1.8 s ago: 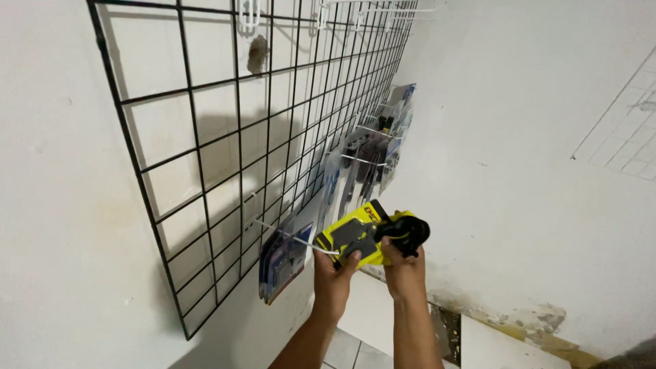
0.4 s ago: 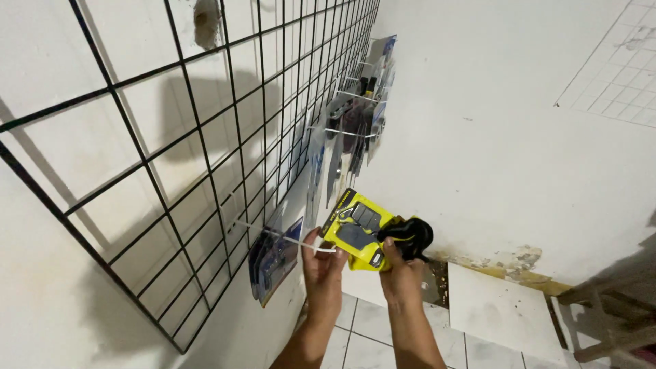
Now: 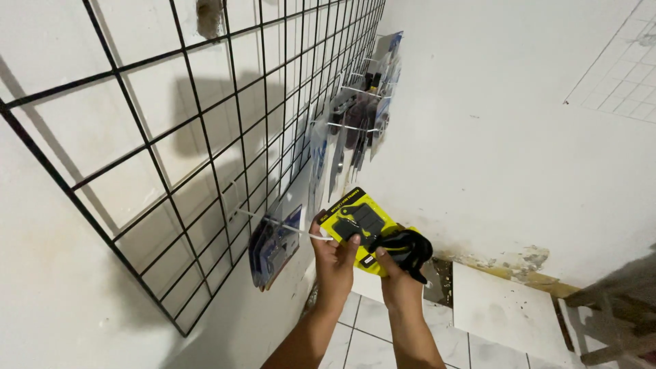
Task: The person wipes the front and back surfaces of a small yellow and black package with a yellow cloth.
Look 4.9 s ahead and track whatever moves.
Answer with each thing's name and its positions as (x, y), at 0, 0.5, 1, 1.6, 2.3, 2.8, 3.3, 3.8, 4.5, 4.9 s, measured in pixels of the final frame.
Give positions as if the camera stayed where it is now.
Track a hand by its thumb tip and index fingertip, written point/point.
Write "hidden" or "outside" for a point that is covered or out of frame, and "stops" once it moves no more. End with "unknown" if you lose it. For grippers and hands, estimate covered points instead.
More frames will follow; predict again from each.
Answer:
yellow and black brake pad package: (359, 229) (364, 222) (357, 222) (369, 229) (351, 238) (356, 235) (361, 244) (359, 241) (368, 250) (360, 250)
yellow and black cloth: (406, 251) (412, 229) (406, 233) (413, 252) (405, 249) (397, 257) (414, 256) (414, 253) (420, 261) (419, 255)
left hand: (358, 241)/(326, 212) (360, 236)/(325, 205) (358, 240)/(313, 205) (366, 251)/(323, 218) (355, 262)/(307, 231) (359, 263)/(310, 234) (360, 269)/(314, 234) (358, 267)/(315, 236) (364, 273)/(321, 233) (359, 271)/(315, 238)
right hand: (381, 254)/(399, 230) (389, 236)/(409, 207) (385, 236)/(405, 207) (380, 259)/(393, 241) (393, 264)/(398, 232) (375, 273)/(383, 253) (391, 260)/(409, 230) (390, 259)/(399, 239) (394, 269)/(410, 232) (395, 258)/(416, 228)

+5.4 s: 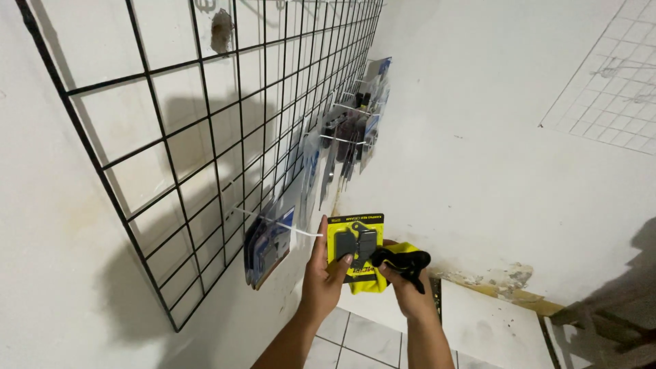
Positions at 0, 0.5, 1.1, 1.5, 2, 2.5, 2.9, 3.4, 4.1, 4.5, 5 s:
yellow and black brake pad package: (355, 247) (351, 251) (349, 257) (351, 253) (357, 254) (357, 254) (369, 236) (359, 229) (355, 224) stops
yellow and black cloth: (400, 265) (388, 263) (400, 250) (400, 259) (405, 244) (408, 237) (417, 236) (411, 241) (404, 241) (404, 243) (393, 238)
left hand: (349, 260)/(325, 218) (342, 263)/(324, 219) (340, 268)/(326, 222) (344, 263)/(325, 220) (350, 264)/(330, 224) (349, 262)/(332, 217) (341, 248)/(326, 212) (353, 247)/(327, 220) (348, 248)/(335, 223) (353, 248)/(342, 233) (352, 246)/(337, 232)
right hand: (381, 268)/(385, 244) (373, 275)/(377, 253) (378, 259)/(380, 233) (375, 261)/(381, 237) (386, 253)/(391, 237) (389, 247)/(392, 233) (401, 241)/(405, 233) (395, 244)/(404, 239) (389, 239)/(392, 231) (382, 242)/(385, 233) (370, 242)/(386, 217)

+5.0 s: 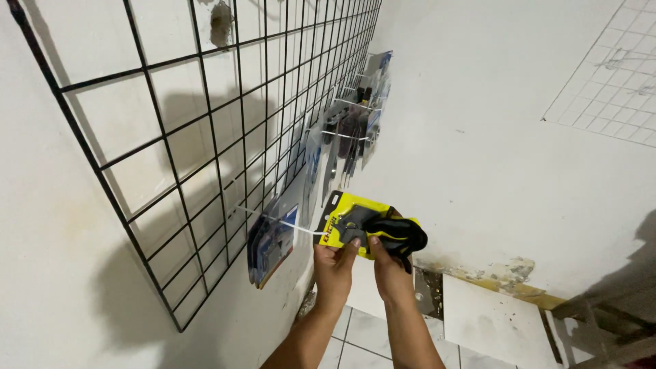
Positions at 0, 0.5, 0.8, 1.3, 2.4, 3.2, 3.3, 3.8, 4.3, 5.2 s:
yellow and black brake pad package: (355, 225) (350, 220) (348, 217) (350, 225) (352, 245) (344, 236) (342, 233) (345, 227) (343, 217) (348, 222)
yellow and black cloth: (398, 236) (396, 227) (395, 221) (394, 228) (396, 250) (397, 266) (391, 266) (407, 237) (402, 237) (407, 240)
left hand: (357, 245)/(341, 232) (354, 239)/(342, 220) (351, 237)/(338, 218) (353, 245)/(337, 232) (353, 269)/(341, 247) (345, 258)/(328, 238) (344, 259)/(328, 240) (344, 250)/(327, 228) (347, 240)/(325, 214) (352, 242)/(309, 211)
right hand: (374, 241)/(390, 215) (373, 234)/(390, 204) (374, 231)/(388, 201) (375, 241)/(387, 205) (373, 263)/(387, 232) (371, 264)/(391, 231) (364, 264)/(384, 232) (379, 234)/(394, 208) (375, 235)/(391, 209) (382, 238)/(401, 212)

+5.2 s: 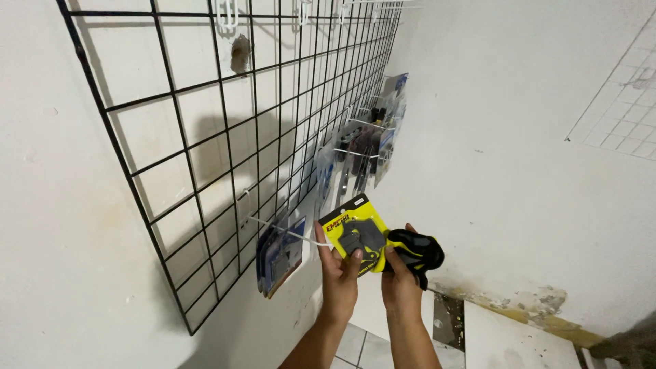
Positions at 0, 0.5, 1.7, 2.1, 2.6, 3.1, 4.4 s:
yellow and black brake pad package: (356, 234) (355, 235) (353, 237) (357, 241) (354, 241) (366, 258) (356, 245)
yellow and black cloth: (414, 253) (407, 262) (400, 242) (399, 245) (398, 259) (410, 233) (404, 247)
left hand: (359, 252)/(318, 222) (357, 251)/(320, 226) (348, 254)/(325, 211) (350, 253)/(332, 220) (346, 253)/(327, 221) (357, 267)/(340, 234) (353, 262)/(332, 228)
right hand: (389, 250)/(409, 226) (383, 255)/(404, 232) (382, 249)/(387, 219) (384, 254)/(387, 225) (380, 267)/(389, 235) (391, 241)/(398, 217) (388, 249)/(393, 226)

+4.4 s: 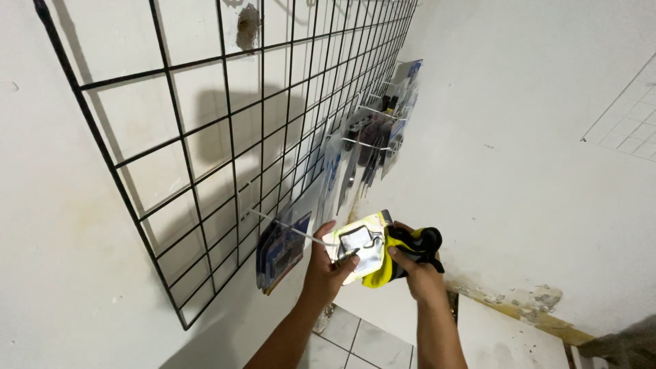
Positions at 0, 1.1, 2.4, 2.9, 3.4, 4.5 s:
yellow and black brake pad package: (359, 246) (364, 252) (363, 253) (364, 248) (367, 261) (356, 267)
yellow and black cloth: (409, 251) (419, 270) (414, 259) (412, 270) (429, 272) (459, 280)
left hand: (354, 264)/(335, 227) (354, 270)/(341, 246) (357, 272)/(348, 248) (359, 275)/(352, 251) (362, 281)/(353, 258) (345, 283)/(338, 260)
right hand: (392, 252)/(398, 228) (400, 284)/(420, 235) (397, 261)/(406, 238) (390, 271)/(398, 256) (404, 273)/(420, 250) (449, 276)/(468, 257)

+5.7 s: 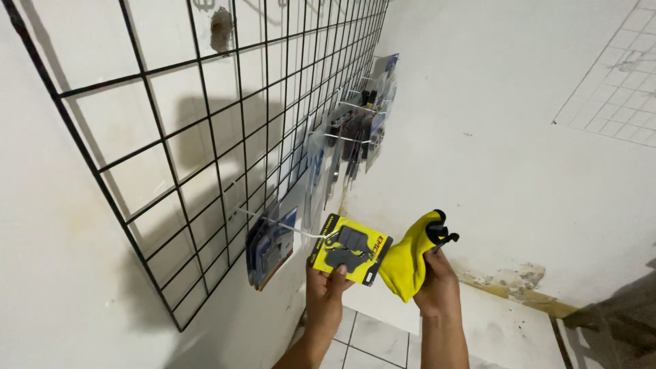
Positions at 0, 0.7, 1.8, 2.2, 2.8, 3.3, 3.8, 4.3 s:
yellow and black brake pad package: (350, 249) (352, 246) (353, 260) (352, 258) (362, 265) (363, 265) stops
yellow and black cloth: (414, 254) (364, 290) (404, 287) (380, 293) (377, 303) stops
left hand: (343, 271)/(335, 256) (346, 272)/(340, 253) (347, 283)/(338, 269) (349, 282)/(339, 266) (357, 290)/(346, 268) (359, 293)/(346, 272) (360, 298)/(348, 279) (357, 296)/(344, 278)
right hand: (430, 252)/(420, 240) (374, 323)/(355, 297) (407, 279)/(421, 247) (382, 298)/(373, 267) (385, 301)/(372, 270) (381, 305)/(371, 274) (389, 306)/(374, 277) (385, 299)/(378, 276)

